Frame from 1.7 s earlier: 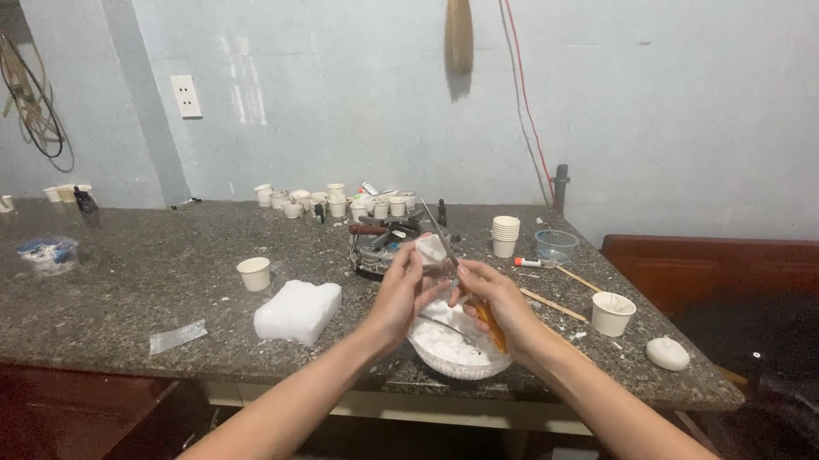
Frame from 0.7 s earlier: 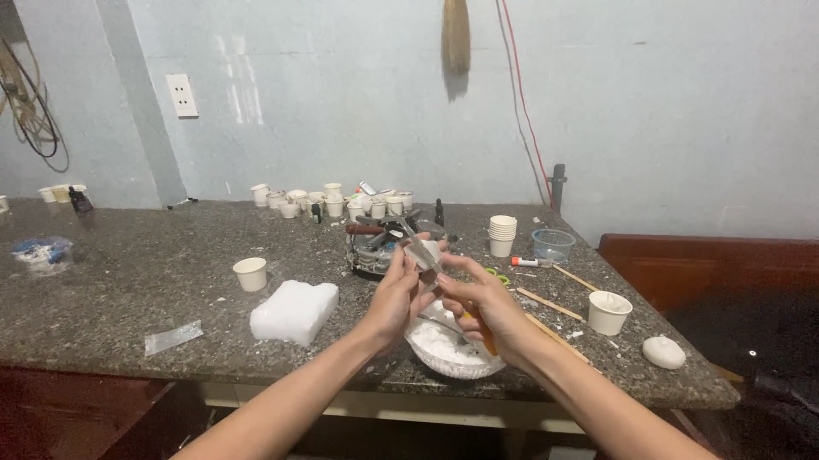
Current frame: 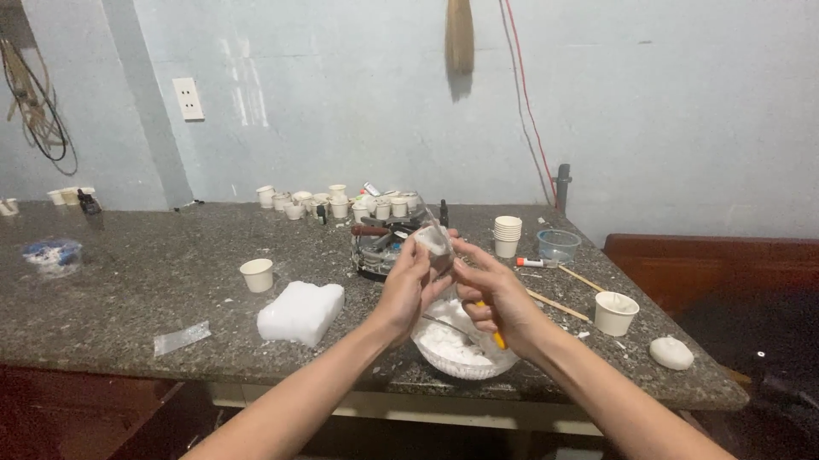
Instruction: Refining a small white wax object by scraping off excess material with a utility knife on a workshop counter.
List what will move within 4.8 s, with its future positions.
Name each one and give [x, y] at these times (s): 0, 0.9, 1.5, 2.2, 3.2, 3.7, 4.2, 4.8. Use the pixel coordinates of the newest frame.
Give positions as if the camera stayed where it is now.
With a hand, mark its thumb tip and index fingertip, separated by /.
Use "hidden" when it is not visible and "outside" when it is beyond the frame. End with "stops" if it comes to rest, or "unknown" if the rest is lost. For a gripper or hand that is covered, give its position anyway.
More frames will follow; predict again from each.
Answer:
knife with orange handle: [462, 273] [460, 283] [468, 275] [472, 266] [467, 282] [468, 280] [477, 284] [471, 273]
left hand: [421, 244]/[435, 225] [418, 242]/[429, 227] [423, 237]/[436, 226] [437, 239]/[434, 231] [425, 239]/[429, 227] [426, 241]/[428, 227] [433, 242]/[437, 232] [428, 250]/[426, 245]
right hand: [453, 259]/[446, 246] [446, 266]/[442, 243] [460, 260]/[449, 239] [467, 260]/[453, 240] [458, 277]/[448, 243] [457, 275]/[449, 239] [462, 275]/[456, 244] [459, 271]/[451, 268]

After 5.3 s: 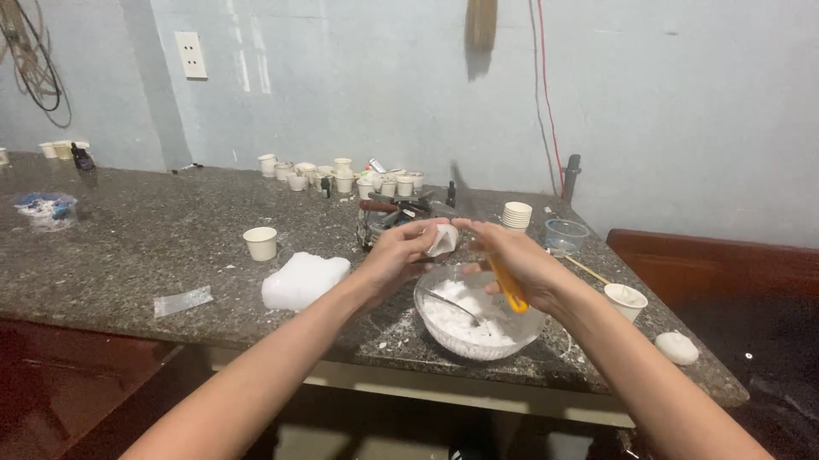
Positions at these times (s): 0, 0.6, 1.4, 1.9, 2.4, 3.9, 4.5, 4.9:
knife with orange handle: [489, 249] [501, 221] [479, 261] stops
left hand: [444, 226]/[449, 226] [447, 225]/[444, 228] [436, 229]/[447, 222] [429, 230]/[448, 208] [417, 198]/[459, 204] [428, 193]/[457, 209] [422, 202]/[463, 227] [426, 207]/[456, 233]
right hand: [466, 219]/[458, 223] [498, 206]/[473, 210] [468, 258]/[468, 241] [460, 261]/[461, 235] [462, 257]/[464, 223] [468, 253]/[466, 223] [469, 255]/[465, 228] [466, 255]/[462, 231]

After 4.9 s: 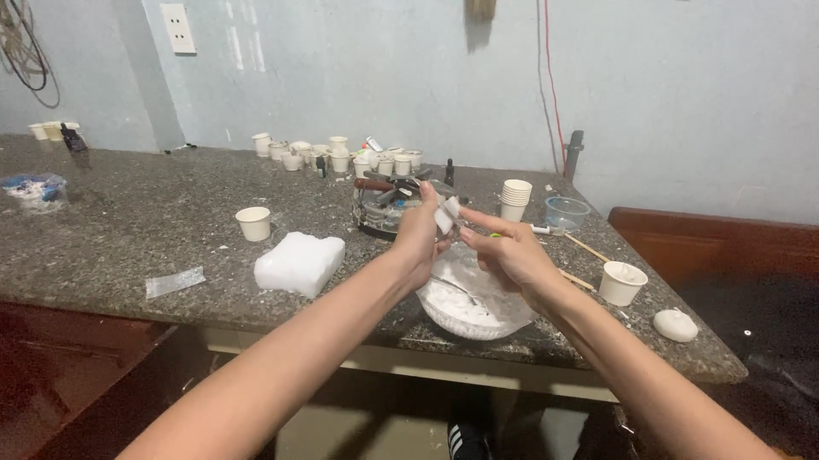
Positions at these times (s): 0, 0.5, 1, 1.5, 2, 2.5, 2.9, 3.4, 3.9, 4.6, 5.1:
small white wax piece: [445, 215] [437, 229] [437, 227] [444, 217] [453, 209] [455, 204] [458, 206] [456, 212] [450, 213] [450, 197] [456, 199]
knife with orange handle: [472, 243] [495, 238] [499, 244] [494, 239] [480, 243] [488, 244] [490, 247] [498, 244] [511, 235] [500, 240] [495, 242]
left hand: [421, 184]/[453, 211] [414, 189]/[440, 216] [430, 211]/[435, 218] [434, 202]/[446, 205] [395, 165]/[478, 194] [433, 150]/[482, 202] [440, 164]/[482, 210] [439, 170]/[478, 211] [482, 221]/[445, 193] [469, 209]/[452, 180] [456, 184]/[454, 182]
right hand: [463, 233]/[459, 209] [486, 237]/[483, 214] [490, 235]/[483, 219] [481, 220]/[473, 218] [467, 234]/[465, 198] [475, 236]/[469, 196] [474, 240]/[468, 200] [481, 233]/[471, 206] [497, 215]/[483, 217] [489, 221]/[478, 203] [483, 226]/[472, 199]

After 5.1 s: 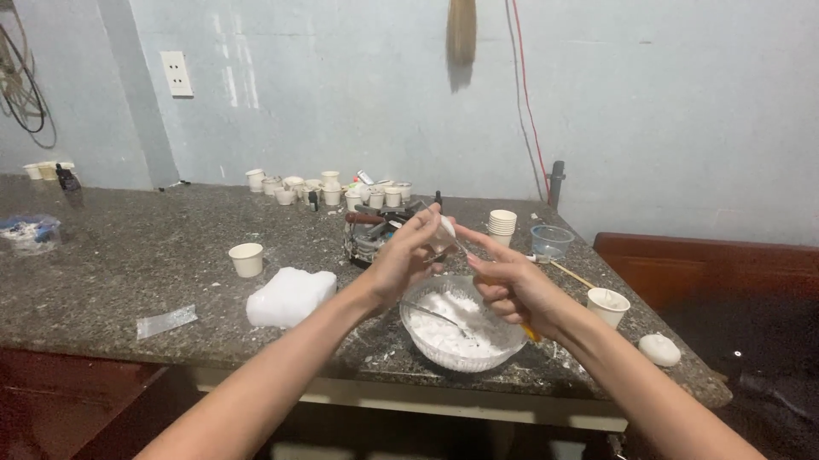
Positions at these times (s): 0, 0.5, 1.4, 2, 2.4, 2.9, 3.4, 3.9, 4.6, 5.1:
small white wax piece: [443, 231] [443, 228] [442, 223] [445, 226] [441, 238] [443, 249] [450, 236] [450, 237] [445, 247] [445, 251]
knife with orange handle: [480, 272] [477, 268] [475, 272] [475, 270] [485, 273] [491, 286] [484, 287] [482, 287] [481, 291] [488, 295]
left hand: [441, 219]/[441, 215] [445, 215]/[439, 214] [443, 215]/[439, 209] [447, 222]/[444, 213] [449, 224]/[455, 226] [425, 209]/[442, 233] [441, 215]/[450, 222] [446, 216]/[453, 223] [445, 218]/[454, 228] [443, 221]/[458, 237]
right hand: [468, 258]/[458, 231] [463, 255]/[458, 229] [461, 260]/[456, 225] [464, 261]/[460, 234] [471, 261]/[464, 240] [477, 271]/[468, 247] [467, 279]/[465, 239] [469, 278]/[463, 240] [468, 276]/[461, 246] [468, 281]/[462, 257]

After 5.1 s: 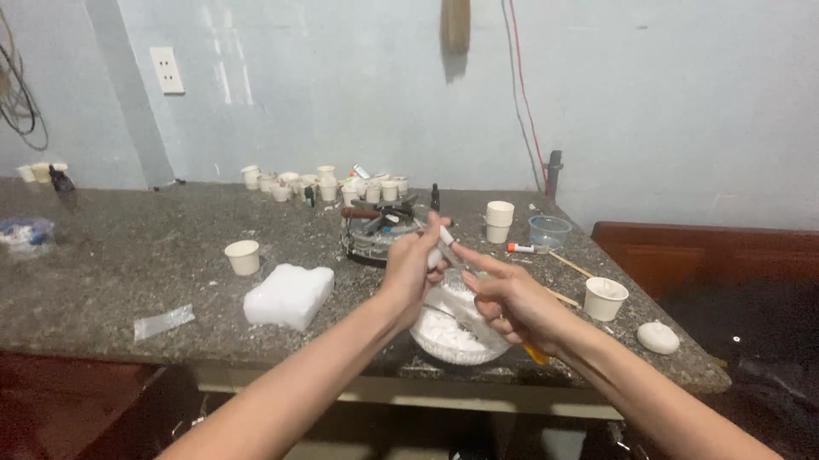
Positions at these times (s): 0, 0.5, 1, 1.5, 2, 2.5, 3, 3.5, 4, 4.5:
left hand: [437, 215]/[453, 231] [439, 229]/[446, 241] [437, 224]/[452, 236] [434, 218]/[451, 219] [420, 207]/[437, 210] [422, 209]/[451, 230] [413, 197]/[464, 237] [412, 201]/[445, 216] [415, 204]/[444, 218] [417, 209]/[444, 227]
right hand: [463, 275]/[457, 251] [466, 272]/[459, 254] [465, 277]/[458, 258] [474, 262]/[458, 244] [478, 247]/[450, 254] [465, 252]/[455, 241] [458, 260]/[454, 231] [459, 265]/[456, 231] [457, 263]/[453, 231] [462, 265]/[456, 238]

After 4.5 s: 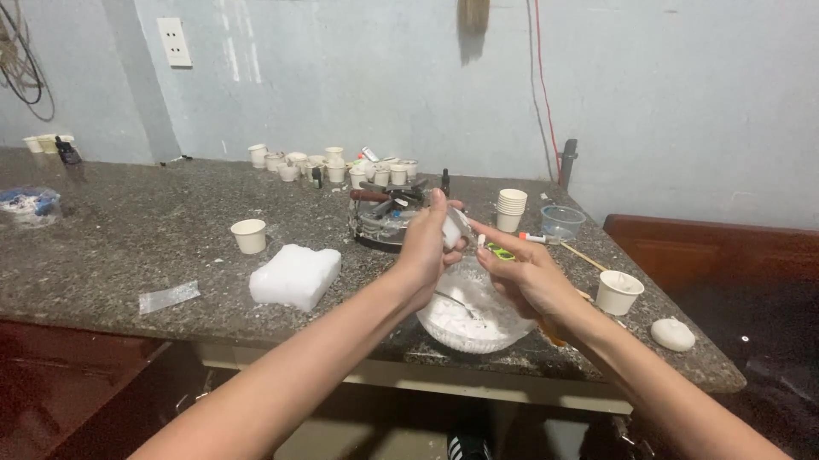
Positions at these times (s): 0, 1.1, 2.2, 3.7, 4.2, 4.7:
small white wax piece: [454, 229] [455, 215] [451, 226] [453, 219] [459, 211] [464, 205]
left hand: [432, 192]/[459, 212] [429, 184]/[460, 201] [435, 185]/[455, 209] [438, 196]/[454, 204] [451, 191]/[459, 192] [460, 185]/[456, 185]
right hand: [478, 251]/[472, 223] [475, 249]/[473, 210] [476, 249]/[469, 218] [475, 252]/[467, 228] [476, 251]/[472, 214] [480, 248]/[478, 204]

